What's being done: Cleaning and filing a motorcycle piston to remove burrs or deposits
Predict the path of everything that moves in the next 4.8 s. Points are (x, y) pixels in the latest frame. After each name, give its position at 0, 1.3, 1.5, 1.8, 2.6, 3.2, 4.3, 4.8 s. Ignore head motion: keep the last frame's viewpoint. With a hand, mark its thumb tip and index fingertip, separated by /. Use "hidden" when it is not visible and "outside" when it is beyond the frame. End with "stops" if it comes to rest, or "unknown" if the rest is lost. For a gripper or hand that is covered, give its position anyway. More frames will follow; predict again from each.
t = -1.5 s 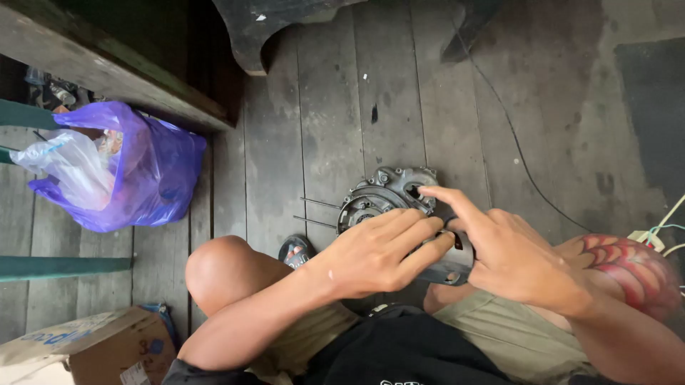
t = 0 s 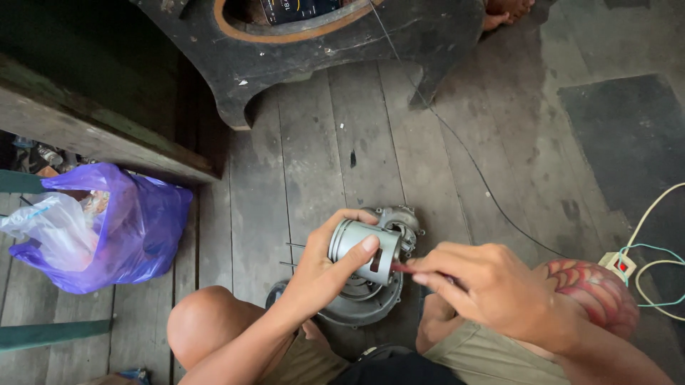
silver motorcycle piston: (364, 250) (370, 252) (368, 250) (368, 253) (375, 250) (379, 249) (345, 224) (341, 225)
red-handled brush: (412, 269) (413, 263) (437, 246) (436, 254) (441, 254) (453, 254) (414, 261) (412, 248)
left hand: (375, 240)/(376, 229) (385, 244)/(376, 233) (383, 245)/(373, 230) (385, 247)/(374, 232) (379, 272)/(377, 225) (385, 287)/(361, 209) (354, 243)/(343, 193) (378, 244)/(330, 200)
right hand: (419, 280)/(406, 267) (410, 272)/(409, 271) (432, 252)/(426, 242) (421, 259)/(413, 252) (423, 261)/(419, 255) (427, 261)/(428, 253) (423, 265)/(417, 260) (424, 256)/(420, 251)

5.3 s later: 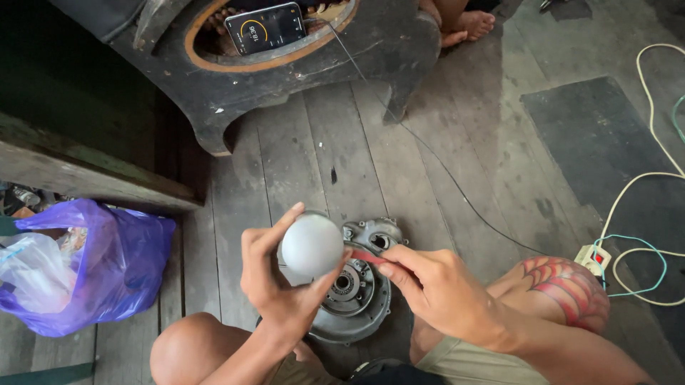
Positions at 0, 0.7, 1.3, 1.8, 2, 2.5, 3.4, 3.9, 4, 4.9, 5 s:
silver motorcycle piston: (312, 248) (306, 257) (301, 258) (332, 269) (332, 270) (330, 267) (336, 262) (327, 250) (325, 251) (309, 269) (321, 284)
red-handled brush: (375, 259) (367, 262) (363, 261) (372, 279) (367, 284) (376, 273) (373, 274) (380, 264) (378, 268) (387, 271) (413, 309)
left hand: (348, 249)/(292, 217) (313, 268)/(330, 223) (308, 270)/(324, 222) (326, 275)/(350, 236) (333, 271)/(349, 241) (310, 258)/(344, 226) (344, 284)/(330, 221) (353, 280)/(295, 246) (348, 278)/(295, 244) (289, 279)/(290, 279) (288, 292)/(289, 302)
right hand: (385, 268)/(387, 267) (393, 265)/(403, 279) (394, 263)/(404, 284) (390, 277)/(424, 290) (380, 289)/(410, 304) (394, 275)/(381, 277) (381, 267)/(373, 284) (389, 269)/(385, 280) (388, 274)/(390, 287) (401, 265)/(407, 280) (471, 292)/(429, 308)

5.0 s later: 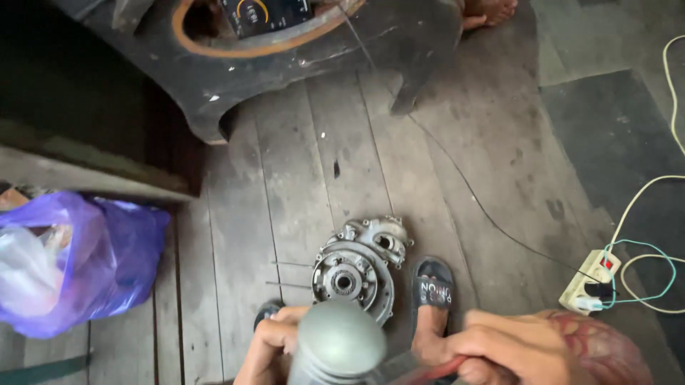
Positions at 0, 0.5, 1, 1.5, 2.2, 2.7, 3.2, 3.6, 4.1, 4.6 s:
silver motorcycle piston: (336, 351) outside outside outside (350, 380) outside (374, 356) outside (384, 360) outside
red-handled brush: (433, 371) outside outside outside outside outside outside outside outside outside
left hand: (301, 368)/(301, 367) outside outside outside (350, 378)/(372, 310) outside/(375, 333) (376, 369)/(371, 313) outside/(406, 348) outside/(378, 314) outside/(429, 370)
right hand: (499, 360)/(449, 366) outside outside outside outside/(378, 344) outside/(391, 366) outside/(396, 337) outside outside/(401, 358) outside

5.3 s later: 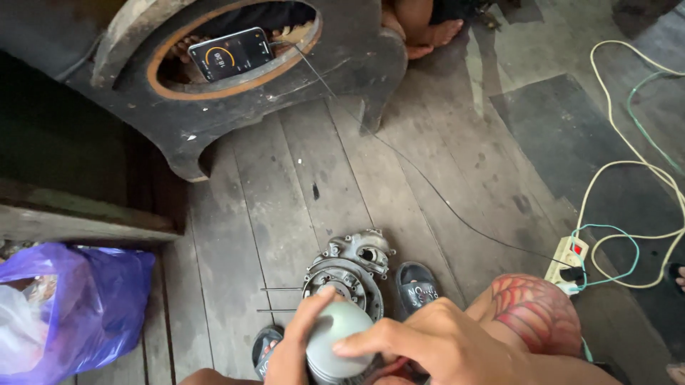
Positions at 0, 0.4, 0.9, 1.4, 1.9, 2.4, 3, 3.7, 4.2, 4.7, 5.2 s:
silver motorcycle piston: (340, 344) (309, 344) (357, 347) (351, 320) (357, 321) (362, 340) (362, 355) (359, 312) (356, 315) (365, 323) (349, 317)
red-handled brush: (394, 367) (370, 350) (422, 342) (424, 329) (415, 323) (429, 339) (431, 356) (399, 325) (397, 327) (402, 336) (400, 328)
left hand: (350, 360)/(332, 288) (284, 369)/(313, 275) (329, 330)/(378, 282) (347, 334)/(359, 264) (387, 343)/(342, 276) (373, 378)/(345, 291) (368, 378)/(357, 297) (384, 336)/(367, 277) (375, 336)/(370, 282) (390, 341)/(358, 290) (375, 332)/(350, 272)
right hand: (369, 377)/(342, 349) (358, 364)/(328, 313) (409, 356)/(389, 307) (409, 341)/(392, 289) (397, 334)/(381, 273) (416, 351)/(388, 299) (417, 370)/(393, 311) (376, 334)/(374, 296) (376, 337)/(370, 295) (376, 344)/(373, 304) (376, 334)/(358, 295)

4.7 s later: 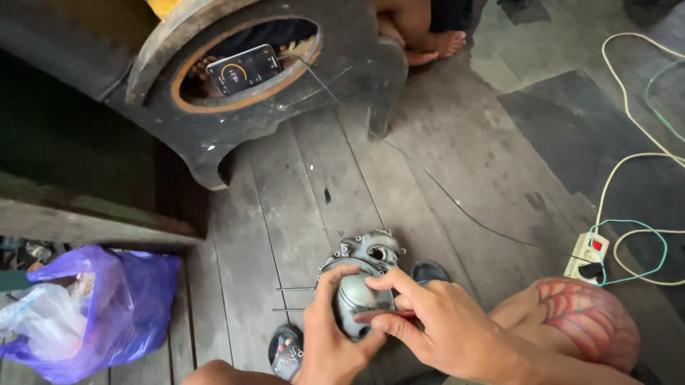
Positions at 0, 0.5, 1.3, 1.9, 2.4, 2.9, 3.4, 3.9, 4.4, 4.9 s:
silver motorcycle piston: (363, 303) (349, 297) (364, 323) (355, 335) (356, 329) (350, 322) (357, 324) (354, 288) (355, 324) (352, 317)
red-handled brush: (398, 314) (395, 305) (412, 321) (395, 345) (397, 335) (398, 320) (403, 329) (378, 304) (389, 327) (395, 322)
left hand: (386, 319)/(357, 273) (372, 311)/(349, 256) (375, 353)/(391, 289) (387, 350)/(388, 300) (379, 314)/(375, 280) (385, 331)/(368, 272) (386, 351)/(372, 276) (369, 313)/(339, 254) (365, 323)/(348, 263) (383, 322)/(353, 252)
right hand: (372, 320)/(371, 286) (372, 310)/(356, 277) (396, 332)/(366, 300) (384, 357)/(360, 326) (392, 337)/(364, 320) (385, 332)/(358, 306) (387, 341)/(366, 307) (363, 313)/(355, 276) (380, 336)/(356, 309) (382, 328)/(360, 304)

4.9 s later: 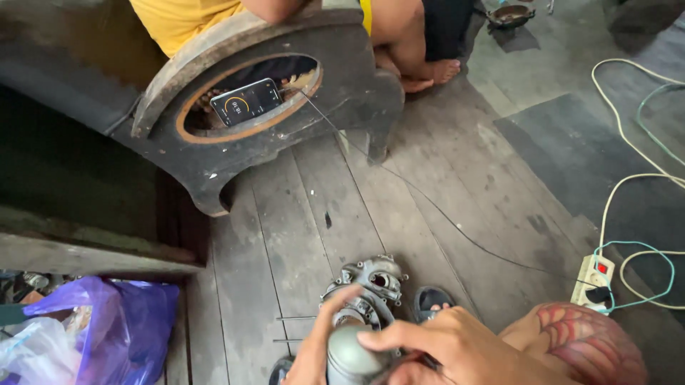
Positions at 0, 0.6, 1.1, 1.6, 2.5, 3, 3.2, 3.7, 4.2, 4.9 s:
silver motorcycle piston: (358, 356) (348, 340) (349, 353) (351, 338) (349, 343) (328, 334) (324, 342) (324, 350) (335, 345) (359, 358)
red-handled brush: (402, 363) (383, 355) (398, 362) (398, 358) (397, 349) hidden hidden hidden (453, 377) (397, 363)
left hand: (389, 361)/(356, 285) (371, 365)/(321, 282) (369, 360)/(337, 296) (348, 334)/(343, 295) (371, 365)/(331, 278) (364, 346)/(310, 269) (362, 350)/(303, 275) (359, 351)/(300, 276) (371, 356)/(315, 279) (381, 381)/(338, 288)
right hand: (389, 370)/(366, 344) (369, 365)/(356, 325) (375, 384)/(353, 347) (373, 355)/(346, 331) (379, 365)/(355, 321) outside/(511, 369) outside/(478, 357) outside/(481, 384) (438, 354)/(426, 360) (377, 378)/(361, 330)

